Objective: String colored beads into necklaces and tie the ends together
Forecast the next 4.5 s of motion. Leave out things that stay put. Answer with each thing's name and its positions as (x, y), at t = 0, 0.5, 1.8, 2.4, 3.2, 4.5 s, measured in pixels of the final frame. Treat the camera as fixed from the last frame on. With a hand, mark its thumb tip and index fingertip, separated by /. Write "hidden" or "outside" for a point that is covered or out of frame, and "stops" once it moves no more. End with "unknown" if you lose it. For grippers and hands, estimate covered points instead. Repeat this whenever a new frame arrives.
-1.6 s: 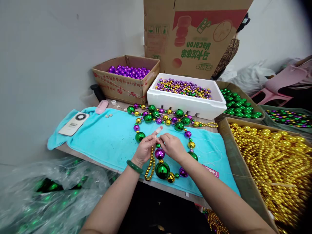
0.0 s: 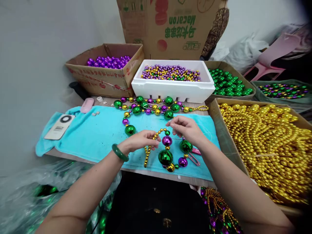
green, purple and gold bead necklace: (165, 157) (161, 153) (165, 165) (166, 167) (169, 172) (170, 169)
pink thread snips: (194, 159) (194, 159) (194, 159) hidden hidden (215, 159)
left hand: (161, 143)/(162, 142) (156, 131)/(157, 132) (157, 142)/(158, 142) (159, 139)/(158, 142) (162, 144)/(162, 142) (162, 141)/(161, 142)
right hand: (171, 124)/(172, 127) (164, 135)/(159, 123) (168, 130)/(167, 131) (159, 137)/(160, 139) (165, 143)/(162, 143) (214, 164)/(215, 161)

